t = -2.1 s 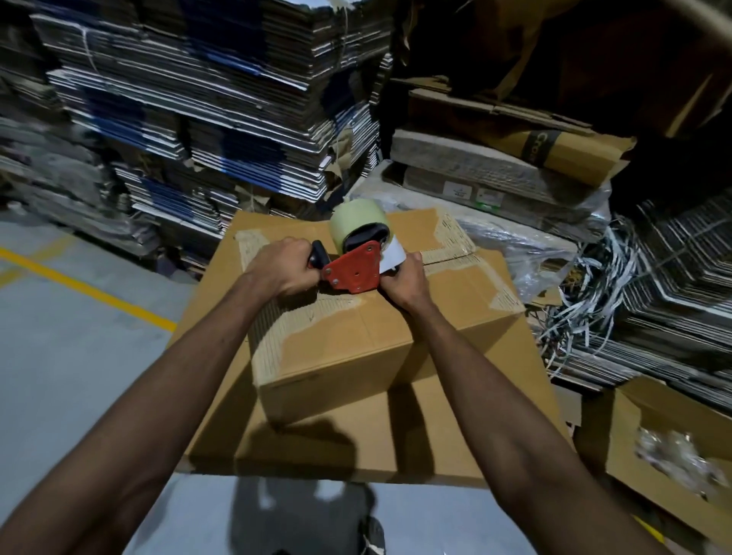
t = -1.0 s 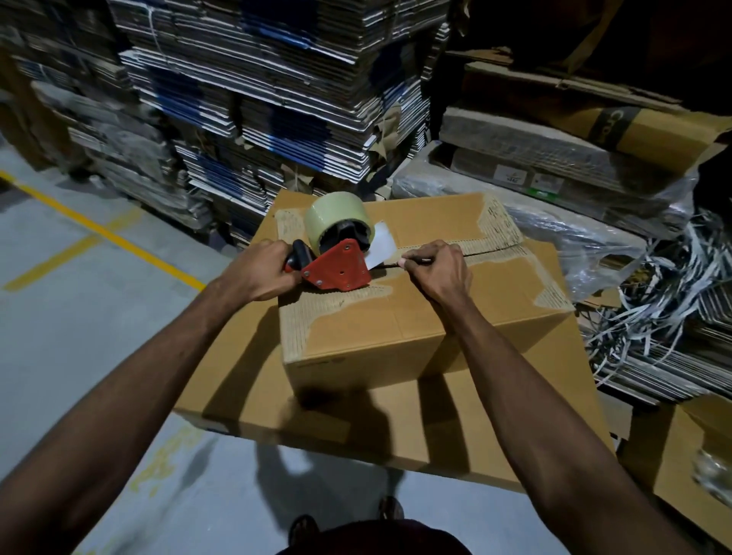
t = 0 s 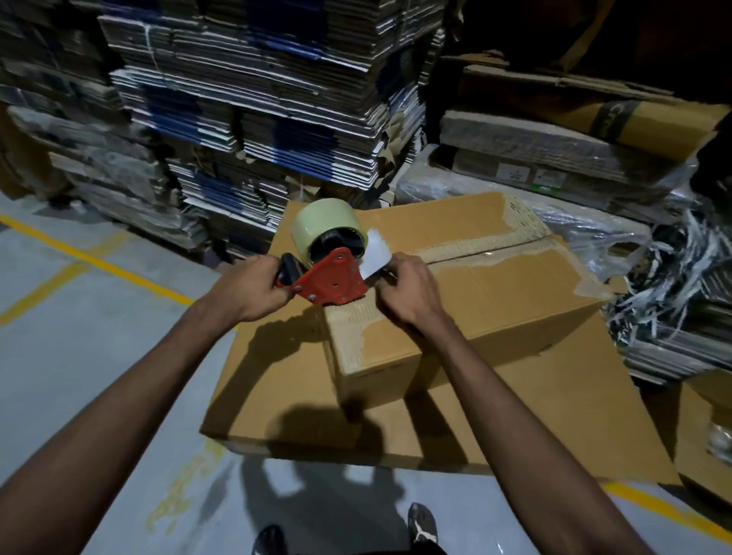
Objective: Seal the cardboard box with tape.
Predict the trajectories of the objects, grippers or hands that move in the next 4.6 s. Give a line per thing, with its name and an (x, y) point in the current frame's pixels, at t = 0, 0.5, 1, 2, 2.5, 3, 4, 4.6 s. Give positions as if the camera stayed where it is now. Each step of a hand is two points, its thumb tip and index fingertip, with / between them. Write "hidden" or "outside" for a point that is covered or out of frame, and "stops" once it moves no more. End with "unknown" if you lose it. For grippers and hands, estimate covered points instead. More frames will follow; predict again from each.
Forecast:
red tape dispenser with tape roll: (328, 261) (349, 263) (278, 277) (292, 314) (280, 293) (288, 309) (269, 298) (269, 298)
brown cardboard box with torn seam: (455, 288) (419, 292) (415, 292) (390, 279) (404, 283) (433, 305) (469, 305) (468, 303)
left hand: (293, 287)/(270, 288) (284, 293)/(282, 296) (214, 313)/(218, 306) (251, 331)/(245, 324) (256, 311)/(247, 313) (281, 309)/(273, 302) (454, 270)/(452, 269) (454, 271)/(446, 269)
right hand: (377, 282)/(375, 272) (318, 320)/(364, 279) (323, 315)/(371, 267) (243, 329)/(317, 284) (318, 320)/(336, 274) (317, 280)/(341, 265) (569, 278)/(570, 275) (564, 275)/(562, 274)

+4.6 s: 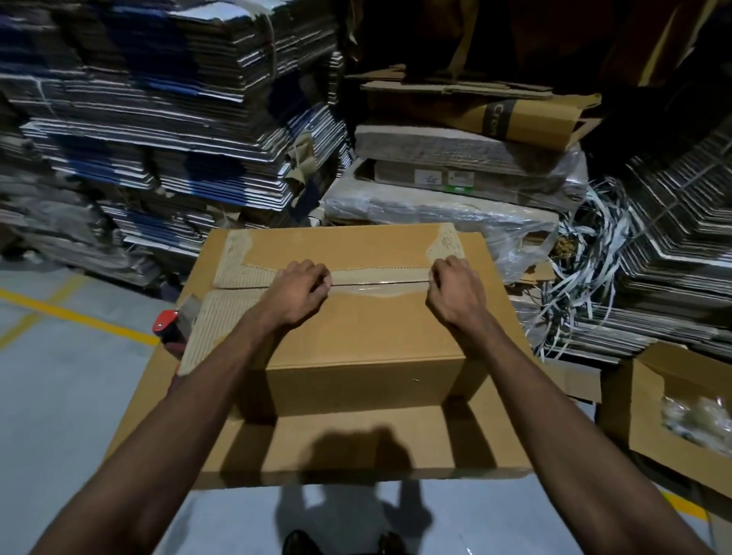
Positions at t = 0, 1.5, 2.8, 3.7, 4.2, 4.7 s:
red tape dispenser with tape roll: (174, 330) (174, 330) (161, 288) (183, 185) (221, 168) (247, 161)
brown cardboard box with torn seam: (341, 312) (395, 318) (393, 323) (372, 317) stops
left hand: (327, 283)/(325, 281) (238, 262)/(240, 265) (164, 317)/(164, 332) (193, 218)/(183, 221) (222, 206)/(210, 209) (238, 203)/(228, 205)
right hand: (435, 274)/(438, 273) (282, 277)/(289, 278) (180, 330)/(203, 301) (236, 194)/(224, 169) (280, 224)/(280, 209) (286, 197)/(273, 214)

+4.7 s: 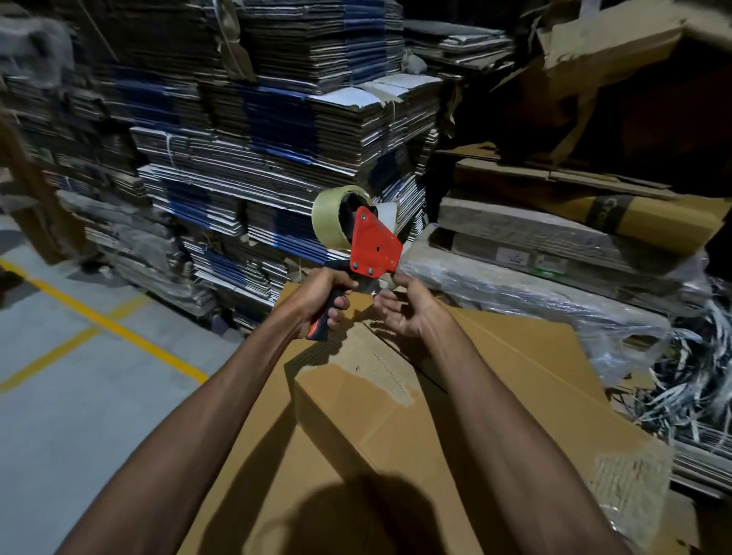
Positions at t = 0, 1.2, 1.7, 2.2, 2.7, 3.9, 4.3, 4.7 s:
red tape dispenser with tape roll: (361, 240) (362, 279) (364, 281) (361, 281) (342, 301) (277, 336) (262, 342) (232, 362)
brown cardboard box with torn seam: (463, 429) (463, 429) (463, 429) (463, 429) (463, 429) (463, 457) (446, 463) (442, 462)
left hand: (352, 288)/(343, 290) (339, 322)/(340, 329) (342, 322)/(343, 329) (336, 323)/(335, 327) (309, 337)/(305, 340) (253, 373)/(246, 377) (247, 371)/(244, 380) (211, 397)/(203, 406)
right hand: (392, 280)/(379, 297) (412, 272)/(421, 279) (415, 284)/(424, 286) (395, 273)/(407, 293) (391, 290)/(410, 293) (284, 403)/(329, 331) (285, 396)/(325, 334) (295, 390)/(332, 332)

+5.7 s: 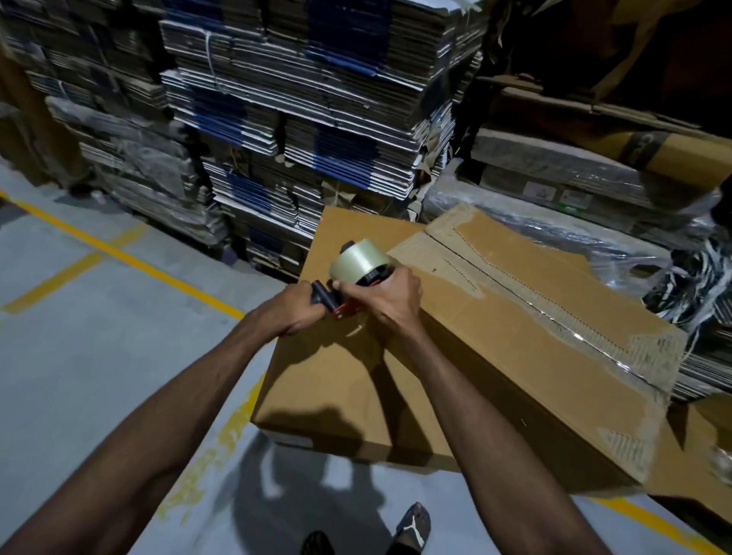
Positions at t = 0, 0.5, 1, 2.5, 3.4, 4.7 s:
red tape dispenser with tape roll: (355, 277) (315, 314) (325, 323) (306, 311) stops
brown cardboard box with torn seam: (526, 338) (526, 331) (530, 325) (502, 273) (481, 291) (486, 305)
left hand: (323, 306)/(317, 309) (291, 335)/(273, 341) (314, 359)/(311, 352) (405, 210)/(398, 224) (402, 209)/(398, 225) (408, 209)/(399, 224)
right hand: (334, 280)/(372, 268) (374, 305)/(377, 272) (392, 294)/(378, 263) (427, 220)/(411, 209) (440, 205)/(441, 223) (467, 205)/(474, 225)

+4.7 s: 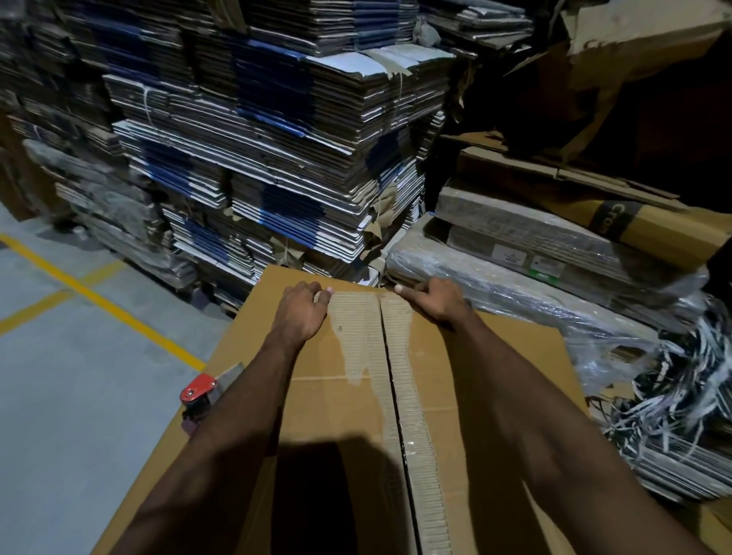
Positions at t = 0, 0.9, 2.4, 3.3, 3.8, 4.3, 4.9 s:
brown cardboard box with torn seam: (395, 423) (399, 423) (401, 424) (396, 421) (402, 439) (407, 477) outside
left hand: (328, 286)/(322, 300) (327, 288)/(329, 290) (341, 295)/(346, 288) (337, 289)/(324, 296) (337, 347)/(318, 319) (336, 404)/(318, 367) outside
right hand: (395, 285)/(409, 306) (434, 281)/(423, 293) (425, 280)/(439, 303) (423, 285)/(430, 287) (435, 328)/(447, 302) (457, 395)/(471, 358) outside/(544, 529)

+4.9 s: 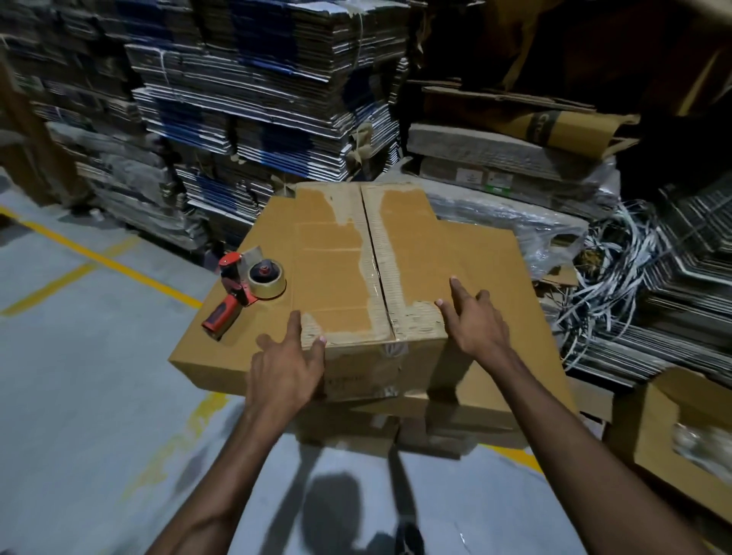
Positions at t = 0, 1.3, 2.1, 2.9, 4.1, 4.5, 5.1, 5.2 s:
red tape dispenser with tape roll: (245, 284) (245, 284) (245, 284) (243, 282) (258, 158) (277, 139) (303, 125) (306, 121)
brown cardboard box with torn seam: (373, 280) (412, 280) (434, 263) (418, 252) (387, 265) stops
left hand: (320, 336)/(295, 308) (359, 312)/(318, 299) (364, 279)/(338, 260) (248, 307)/(229, 302) (258, 176)/(247, 175) (283, 154)/(273, 157) (302, 149)/(295, 146) (303, 147)/(296, 143)
right hand: (440, 297)/(457, 275) (446, 325)/(484, 308) (394, 309)/(429, 292) (275, 261)/(272, 230) (290, 161)/(284, 144) (314, 139)/(313, 136) (332, 174)/(338, 168) (340, 176)/(337, 178)

